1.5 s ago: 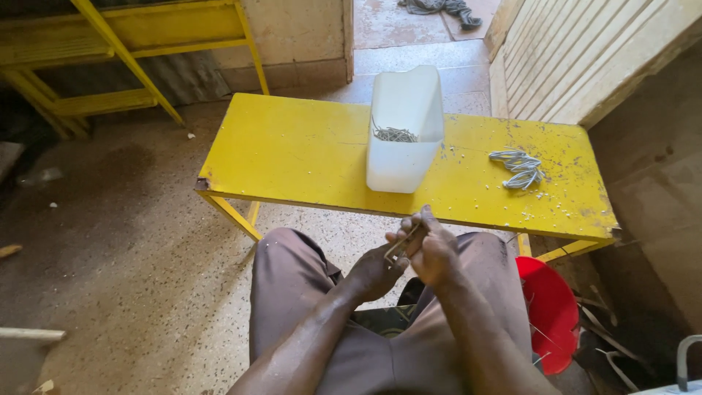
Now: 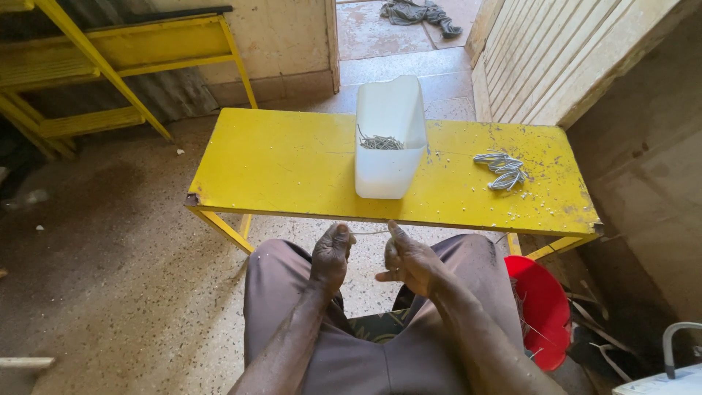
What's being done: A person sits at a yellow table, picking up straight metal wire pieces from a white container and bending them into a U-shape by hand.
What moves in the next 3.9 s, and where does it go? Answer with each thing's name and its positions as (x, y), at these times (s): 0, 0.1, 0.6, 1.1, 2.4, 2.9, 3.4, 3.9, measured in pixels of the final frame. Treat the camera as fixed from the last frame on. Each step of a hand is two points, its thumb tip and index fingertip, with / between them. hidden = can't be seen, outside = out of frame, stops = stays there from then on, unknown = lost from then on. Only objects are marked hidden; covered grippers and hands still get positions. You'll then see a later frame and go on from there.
bunch of thin metal wire: (360, 233) (356, 237) (363, 230) (354, 235) (352, 236) (352, 230) (364, 231) (372, 240)
left hand: (342, 225)/(355, 241) (348, 225)/(353, 242) (341, 221)/(359, 246) (331, 222)/(345, 239) (330, 224)/(341, 251) (326, 220)/(334, 247) (353, 226)/(364, 226) (369, 234)/(379, 251)
right hand: (396, 220)/(395, 256) (386, 229)/(391, 259) (395, 216)/(405, 247) (382, 225)/(391, 249) (374, 226)/(382, 251) (387, 218)/(384, 240) (391, 117)/(404, 105) (370, 236)/(381, 244)

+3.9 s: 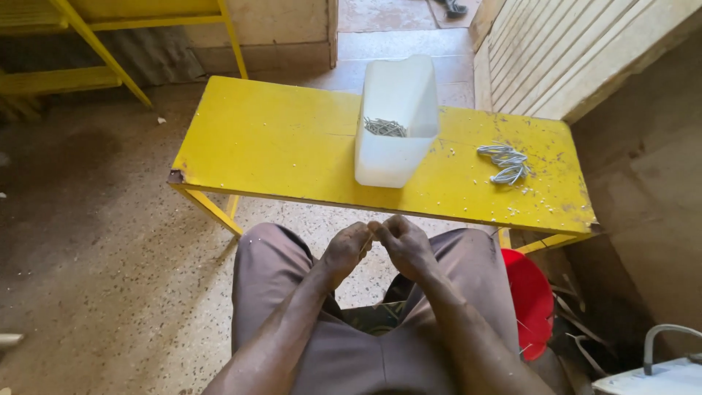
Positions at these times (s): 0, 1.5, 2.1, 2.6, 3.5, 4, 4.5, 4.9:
bunch of thin metal wire: (370, 230) (367, 268) (366, 244) (372, 248) (371, 237) (369, 230) (367, 244) (364, 254)
left hand: (367, 224)/(377, 242) (366, 268)/(364, 268) (361, 240)/(360, 246) (366, 243)/(367, 249) (364, 224)/(370, 232) (360, 217)/(366, 228) (375, 233)/(372, 241) (370, 232)/(368, 245)
right hand: (368, 226)/(379, 235) (369, 266)/(376, 290) (375, 232)/(374, 252) (382, 248)/(383, 268) (387, 224)/(393, 248) (377, 225)/(373, 235) (373, 236)/(377, 247) (368, 237)/(369, 236)

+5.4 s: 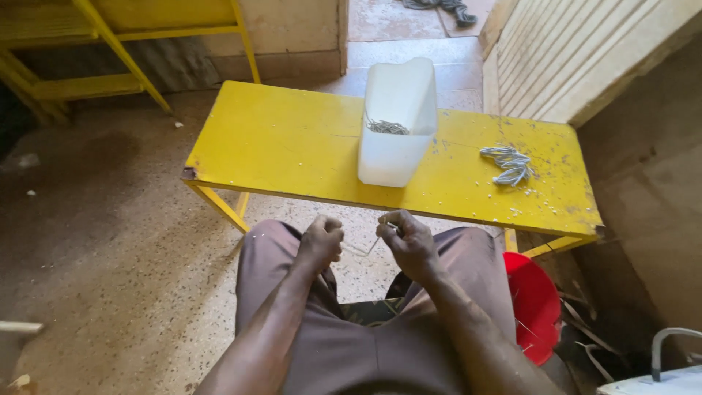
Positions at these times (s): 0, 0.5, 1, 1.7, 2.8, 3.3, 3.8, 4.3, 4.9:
bunch of thin metal wire: (364, 250) (375, 238) (371, 226) (380, 221) (380, 224) (374, 228) (371, 235) (366, 238) (392, 235)
left hand: (339, 232)/(337, 228) (376, 247)/(379, 246) (369, 227)/(375, 219) (377, 217)/(384, 198) (382, 219)/(392, 233) (364, 221)/(377, 233) (361, 229)/(373, 233) (366, 225)/(364, 243) (360, 220)/(363, 212)
right hand: (381, 228)/(379, 222) (393, 224)/(389, 237) (388, 222)/(379, 233) (386, 205)/(385, 226) (396, 211)/(391, 237) (382, 214)/(379, 234) (379, 231)/(378, 234) (371, 231)/(371, 241) (396, 226)/(409, 244)

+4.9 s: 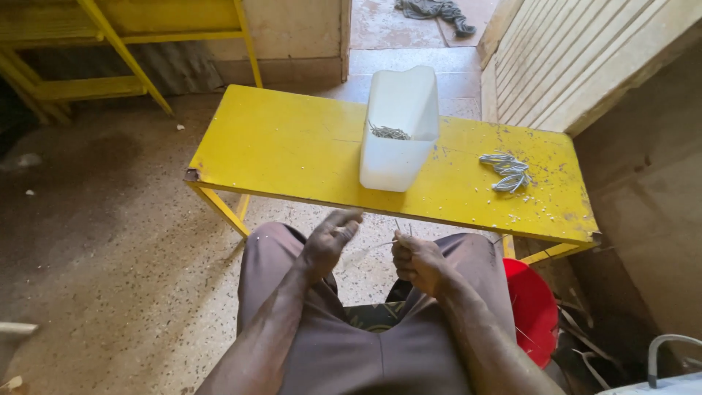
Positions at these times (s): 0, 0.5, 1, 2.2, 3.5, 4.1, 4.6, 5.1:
bunch of thin metal wire: (393, 239) (368, 228) (373, 238) (368, 257) (353, 237) (362, 248) (358, 239) (357, 243)
left hand: (362, 224)/(365, 216) (359, 237)/(368, 240) (360, 232)/(368, 250) (365, 258)/(366, 271) (356, 226)/(366, 231) (366, 232)/(373, 230) (353, 232)/(364, 230) (356, 230)/(360, 232)
right hand: (397, 230)/(409, 248) (403, 224)/(393, 229) (386, 235)/(381, 248) (375, 252)/(383, 266) (407, 80)/(409, 99) (366, 246)/(366, 232) (363, 244)/(363, 246) (364, 244)/(364, 240)

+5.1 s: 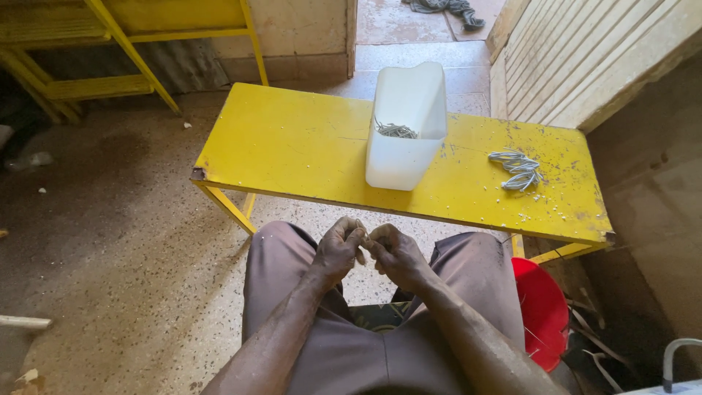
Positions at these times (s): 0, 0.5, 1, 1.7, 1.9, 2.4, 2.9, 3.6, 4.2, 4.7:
bunch of thin metal wire: (363, 242) (378, 233) (380, 235) (376, 227) (375, 256) (375, 234) (377, 243) (378, 232) (443, 116) hidden
left hand: (362, 229)/(366, 231) (370, 242)/(375, 245) (375, 238)/(379, 240) (366, 224)/(370, 225) (372, 245)/(373, 249) (374, 237)/(368, 242) (369, 242)/(366, 246) (382, 238)/(369, 201) (386, 240)/(383, 224) (390, 253)/(393, 248)
right hand: (370, 244)/(370, 240) (393, 236)/(389, 237) (384, 228)/(383, 245) (381, 217)/(373, 228) (383, 251)/(381, 257) (382, 231)/(379, 234) (383, 241)/(387, 246) (387, 216)/(379, 220) (431, 102)/(423, 99) (480, 175)/(478, 190)

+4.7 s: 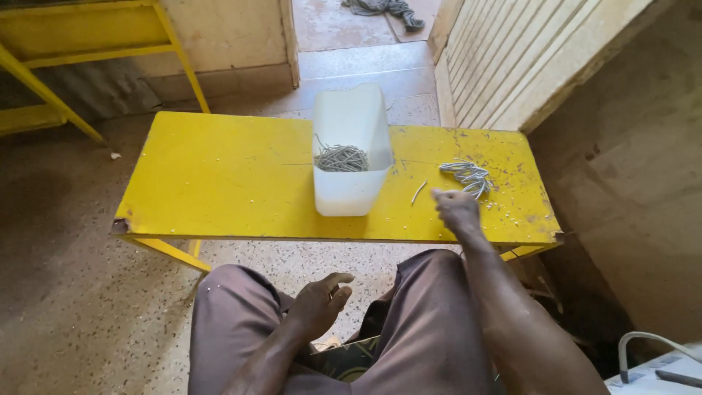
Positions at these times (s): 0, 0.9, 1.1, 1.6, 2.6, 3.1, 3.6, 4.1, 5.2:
folded bundle of grey metal wire: (476, 188) (471, 181) (470, 180) (446, 197) (326, 272) (318, 290) (326, 292) (336, 283) (307, 284)
left hand: (348, 288)/(352, 279) (337, 294)/(343, 291) (346, 289)/(350, 286) (334, 286)/(341, 282) (316, 263)/(323, 244) (314, 271)/(319, 248) (326, 265)/(336, 266) (345, 282)/(334, 251) (295, 256)/(315, 261)
right hand: (432, 189)/(433, 204) (454, 189)/(449, 178) (461, 196)/(456, 204) (454, 193)/(455, 180) (340, 266)/(342, 276) (330, 283)/(333, 277) (333, 284)/(336, 281) (354, 267)/(357, 270) (359, 256)/(336, 262)

